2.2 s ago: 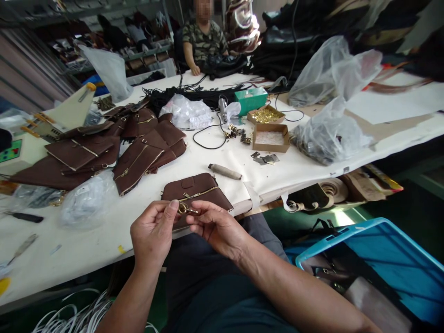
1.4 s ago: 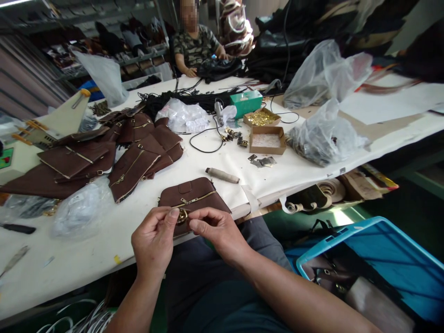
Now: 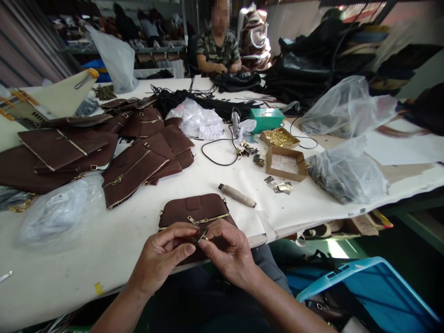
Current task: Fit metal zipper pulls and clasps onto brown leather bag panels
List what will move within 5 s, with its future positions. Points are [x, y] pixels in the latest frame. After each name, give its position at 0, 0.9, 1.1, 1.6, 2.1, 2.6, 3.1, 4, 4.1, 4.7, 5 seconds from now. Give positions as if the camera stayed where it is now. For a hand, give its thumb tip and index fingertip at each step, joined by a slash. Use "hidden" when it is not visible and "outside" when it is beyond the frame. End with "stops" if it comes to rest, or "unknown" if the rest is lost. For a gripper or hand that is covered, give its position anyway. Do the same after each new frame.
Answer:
brown leather zippered bag: [197, 220] [187, 245] [189, 252] [193, 263] [196, 271] [196, 286] [194, 289] [194, 293] [193, 293] [202, 289] [198, 302]
gold metal clasp: [203, 236] [201, 228] [203, 234] [211, 248] [215, 268] [221, 274] [218, 279] [223, 280] [224, 279] [227, 296] [218, 306]
left hand: [191, 242]/[192, 234] [185, 221]/[189, 213] [185, 235]/[194, 221] [195, 250]/[202, 229] [201, 269]/[215, 238] [206, 282]/[213, 248] [207, 290]/[222, 260] [208, 291]/[209, 276] [208, 292]/[212, 274] [214, 294]/[215, 274] [211, 310]/[211, 292]
right hand: [201, 241]/[204, 243] [202, 230]/[204, 234] [202, 238]/[204, 241] [212, 253]/[216, 257] [218, 273]/[223, 281] [223, 282]/[228, 286] [222, 286]/[228, 289] [214, 293]/[230, 290] [214, 292]/[230, 289] [232, 304]/[234, 276] [223, 299]/[222, 288]

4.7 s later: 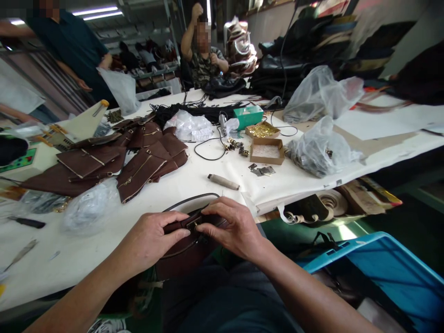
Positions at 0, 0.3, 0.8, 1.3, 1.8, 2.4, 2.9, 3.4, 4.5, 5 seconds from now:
brown leather zippered bag: [189, 240] [185, 251] [188, 277] [155, 241] [147, 212] [184, 230] [183, 229] [180, 228] stops
gold metal clasp: [194, 225] [190, 233] [184, 234] [157, 222] hidden hidden hidden hidden hidden hidden
left hand: [189, 229]/[193, 223] [185, 234]/[189, 230] [181, 236]/[181, 232] [147, 225]/[149, 216] [163, 245]/[167, 231] [206, 268]/[209, 243] [208, 251]/[212, 234] [205, 249]/[209, 235] [205, 251]/[205, 232] [205, 252]/[206, 231]
right hand: [197, 228]/[200, 215] [194, 229]/[193, 223] [186, 227]/[187, 225] [162, 237]/[159, 227] [159, 232]/[166, 224] [215, 230]/[214, 233] [215, 227]/[217, 234] [264, 171]/[263, 167] [207, 228]/[209, 224] [206, 228]/[209, 225]

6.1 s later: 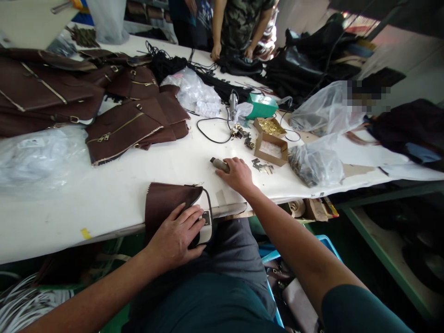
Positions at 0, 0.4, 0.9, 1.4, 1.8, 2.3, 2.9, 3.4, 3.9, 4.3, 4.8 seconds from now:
brown leather zippered bag: [176, 211] [175, 211] [174, 209] [174, 211] [173, 209] [178, 218] [224, 248] [214, 236] [213, 229] [214, 227] [213, 232]
small metal backing plate: [206, 218] [205, 219] [204, 218] [204, 222] [205, 220] [208, 223] [207, 230] [196, 221] stops
tape-wrapped hand tool: [225, 166] [228, 191] [216, 199] [214, 210] [217, 210] [222, 230] [219, 208] [219, 202] [209, 199] [210, 204] [222, 214]
left hand: [205, 242]/[207, 222] [205, 243]/[207, 222] [204, 242]/[205, 222] [203, 243]/[205, 222] [203, 243]/[206, 217] [212, 255]/[209, 229] [211, 236]/[210, 244] [202, 224]/[205, 230] [204, 218]/[206, 223] [205, 218]/[207, 225] [217, 227]/[210, 223]
right hand: [219, 169]/[224, 161] [237, 169]/[226, 172] [211, 179]/[216, 195] [206, 197]/[214, 213] [204, 205]/[212, 219] [207, 234]/[210, 234] [215, 222]/[212, 219] [205, 195]/[212, 199] [208, 176]/[207, 192] [205, 192]/[208, 205] [221, 215]/[216, 223]

